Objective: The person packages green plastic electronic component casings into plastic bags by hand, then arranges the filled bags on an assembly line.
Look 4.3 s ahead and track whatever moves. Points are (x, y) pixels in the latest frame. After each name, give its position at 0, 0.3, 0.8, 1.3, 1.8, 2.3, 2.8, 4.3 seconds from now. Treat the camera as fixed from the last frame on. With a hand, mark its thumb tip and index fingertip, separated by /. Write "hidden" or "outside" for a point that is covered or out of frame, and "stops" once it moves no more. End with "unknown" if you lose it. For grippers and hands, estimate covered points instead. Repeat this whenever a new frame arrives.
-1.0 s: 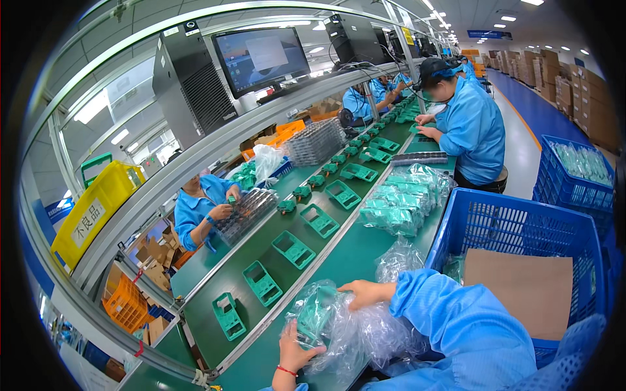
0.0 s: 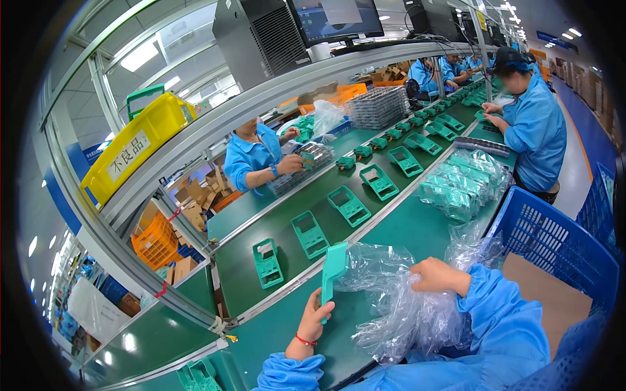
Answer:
green plastic casing: (333, 272) (328, 274) (335, 281) (286, 266) (235, 281) (240, 277) stops
bunch of empty clear plastic bags: (409, 305) (408, 304) (410, 305) (406, 303) (404, 301) (403, 291) (508, 215) (488, 230)
stack of bagged green casings: (464, 184) (464, 184) (464, 184) (464, 184) (464, 184) (464, 184) (464, 184) (429, 214)
left hand: (332, 303)/(326, 288) (319, 299)/(327, 301) (334, 307)/(306, 287) (308, 294)/(274, 282) (248, 291)/(228, 294) (324, 270)/(311, 256) (381, 288)/(372, 269) (421, 257)/(432, 234)
right hand: (415, 286)/(412, 276) (417, 283)/(418, 275) (416, 282)/(418, 274) (416, 283)/(418, 275) (415, 283)/(414, 277) (415, 268)/(415, 256) (511, 171)/(508, 165) (471, 206)/(458, 197)

